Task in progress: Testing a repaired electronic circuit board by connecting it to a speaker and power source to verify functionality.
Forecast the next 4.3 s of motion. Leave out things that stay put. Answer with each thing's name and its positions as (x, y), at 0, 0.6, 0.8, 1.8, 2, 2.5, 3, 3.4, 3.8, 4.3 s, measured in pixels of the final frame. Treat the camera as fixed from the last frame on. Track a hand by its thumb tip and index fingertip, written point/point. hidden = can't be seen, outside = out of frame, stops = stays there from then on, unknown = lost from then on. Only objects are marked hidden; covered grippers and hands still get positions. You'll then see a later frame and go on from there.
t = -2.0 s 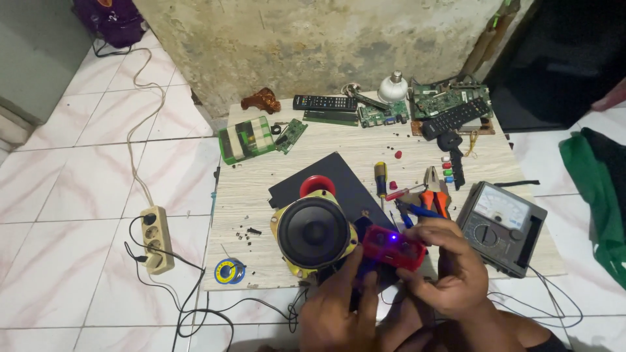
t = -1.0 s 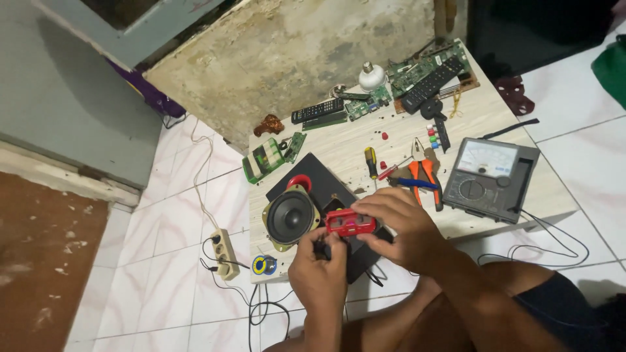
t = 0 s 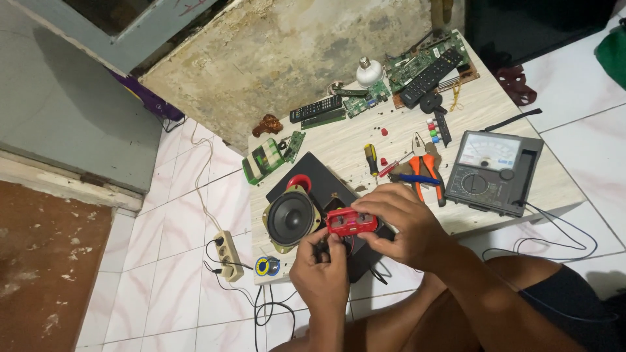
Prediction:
red control panel with circuit board: (351, 222) (351, 223) (352, 223) (352, 225) (353, 225) (352, 225) (351, 226) (350, 226) (345, 220) (354, 200)
left hand: (334, 239)/(331, 235) (334, 240)/(332, 235) (334, 241)/(331, 235) (336, 239)/(332, 240) (335, 240)/(332, 239) (334, 239)/(330, 241) (334, 239)/(329, 241) (333, 239)/(328, 241) (332, 240)/(325, 231) (316, 264)/(315, 258)
right hand: (364, 239)/(356, 208) (364, 240)/(357, 210) (363, 240)/(357, 209) (364, 241)/(358, 212) (364, 241)/(359, 212) (364, 241)/(357, 213) (363, 242)/(356, 214) (362, 242)/(355, 213) (357, 237)/(351, 200) (359, 213)/(361, 191)

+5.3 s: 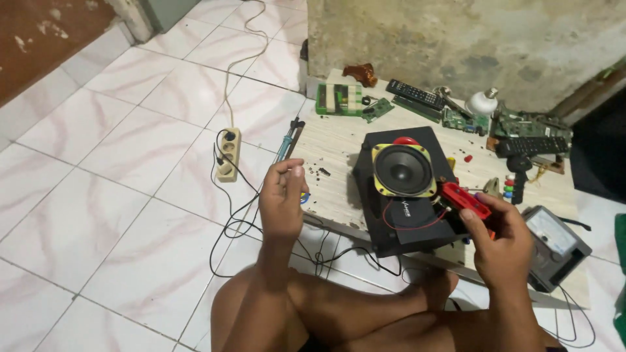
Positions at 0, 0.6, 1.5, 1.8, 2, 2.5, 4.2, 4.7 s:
red control panel with circuit board: (464, 200) (458, 198) (471, 203) (475, 209) (472, 209) (468, 212) (458, 181) (462, 192)
speaker driver with yellow metal frame: (403, 171) (403, 171) (406, 162) (412, 144) (415, 136) (420, 130) stops
left hand: (298, 173)/(302, 164) (343, 245)/(336, 248) (410, 190)/(406, 131) (423, 168)/(408, 124) (426, 157)/(413, 115) (454, 196)/(452, 185) (458, 179)/(452, 160) (457, 194)/(450, 166)
right hand: (466, 216)/(478, 198) (459, 218)/(479, 195) (460, 231)/(493, 219) (462, 235)/(494, 228) (462, 236)/(488, 229) (453, 238)/(489, 227) unknown

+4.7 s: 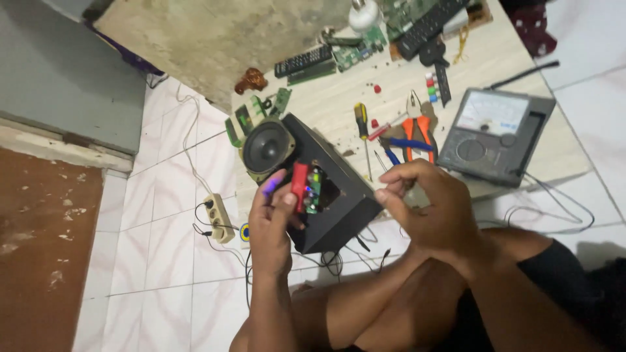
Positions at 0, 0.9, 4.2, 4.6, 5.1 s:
red control panel with circuit board: (303, 188) (316, 191) (331, 200) (332, 198) (320, 200)
left hand: (291, 198)/(283, 173) (301, 213)/(282, 179) unknown
right hand: (383, 199)/(387, 185) (341, 179)/(333, 171) (330, 187)/(326, 183) (331, 186)/(327, 179) (317, 188)/(316, 183)

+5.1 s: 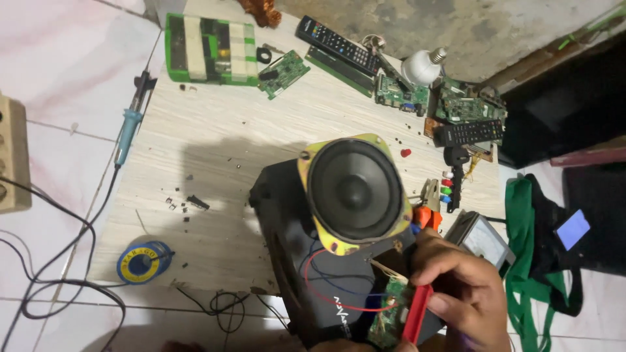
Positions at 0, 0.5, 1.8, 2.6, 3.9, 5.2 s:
red control panel with circuit board: (411, 313) (384, 334) (394, 343) (393, 327) (393, 327) (421, 225)
speaker driver with yellow metal frame: (355, 191) (355, 191) (355, 191) (355, 191) (355, 191) (314, 277)
black speaker cabinet: (318, 264) (318, 264) (318, 264) (318, 264) (345, 264) (358, 268)
right hand: (430, 301)/(420, 285) (432, 329)/(415, 310) (456, 341)/(450, 328) (455, 300)/(443, 262) (462, 240)/(427, 199) (463, 236)/(462, 232)

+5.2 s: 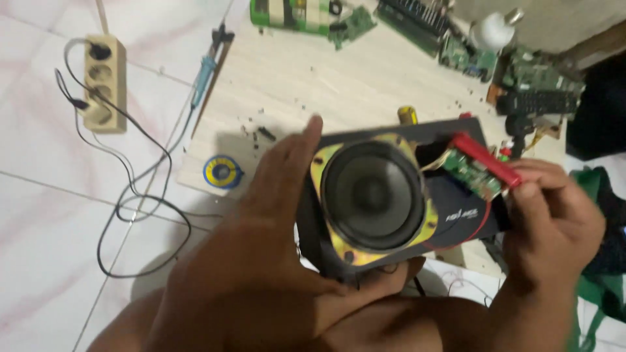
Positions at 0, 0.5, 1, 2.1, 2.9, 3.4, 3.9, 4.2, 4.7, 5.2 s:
red control panel with circuit board: (481, 165) (503, 140) (517, 137) (526, 143) (525, 144) (529, 146) (527, 145) (522, 167) (499, 165) (519, 180)
speaker driver with yellow metal frame: (373, 197) (450, 175) (460, 179) (444, 181) (454, 184) (465, 187) (445, 183) (399, 188) (376, 168) (397, 166)
black speaker cabinet: (411, 200) (402, 207) (412, 206) (423, 203) (439, 206) (443, 207) (442, 200) (438, 199) (424, 190) (440, 199)
left hand: (340, 290)/(314, 129) (408, 297)/(387, 142) (444, 301)/(413, 143) (449, 301)/(410, 142) (470, 290)/(439, 143) (493, 283)/(455, 141) (440, 320)/(388, 140) (377, 296)/(355, 137) (348, 265)/(324, 119) (352, 256)/(351, 96)
right hand: (521, 187)/(521, 184) (547, 161)/(546, 160) (555, 164)/(548, 155) (557, 163)/(548, 156) (550, 165)/(542, 157) (551, 165)/(544, 154) (542, 170)/(537, 154) (526, 196)/(523, 179) (495, 208)/(505, 190) (505, 221)/(522, 199)

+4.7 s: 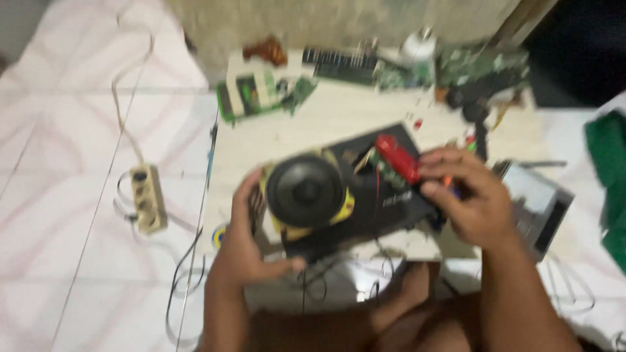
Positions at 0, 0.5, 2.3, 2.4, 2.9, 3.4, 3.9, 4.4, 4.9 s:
red control panel with circuit board: (395, 160) (409, 167) (399, 179) stops
speaker driver with yellow metal frame: (305, 192) (315, 187) (301, 209) stops
black speaker cabinet: (352, 196) (362, 199) (353, 222) stops
black cable with plug: (372, 288) (372, 288) (351, 324) (359, 311) (366, 328) (373, 329) (370, 328) (373, 329) (370, 324)
left hand: (303, 267)/(259, 171) (303, 258)/(268, 152) (276, 319)/(282, 313) (311, 328)/(319, 303) (361, 317)/(352, 274) (361, 310)/(357, 293) (368, 322)/(356, 286) stops
right hand: (426, 191)/(425, 175) (434, 200)/(437, 179) (375, 306)/(408, 272) (381, 307)/(386, 295) (367, 327)/(369, 295) (363, 326)/(367, 293) (369, 329)/(362, 303) (368, 325)/(362, 301) (365, 321)/(363, 280)

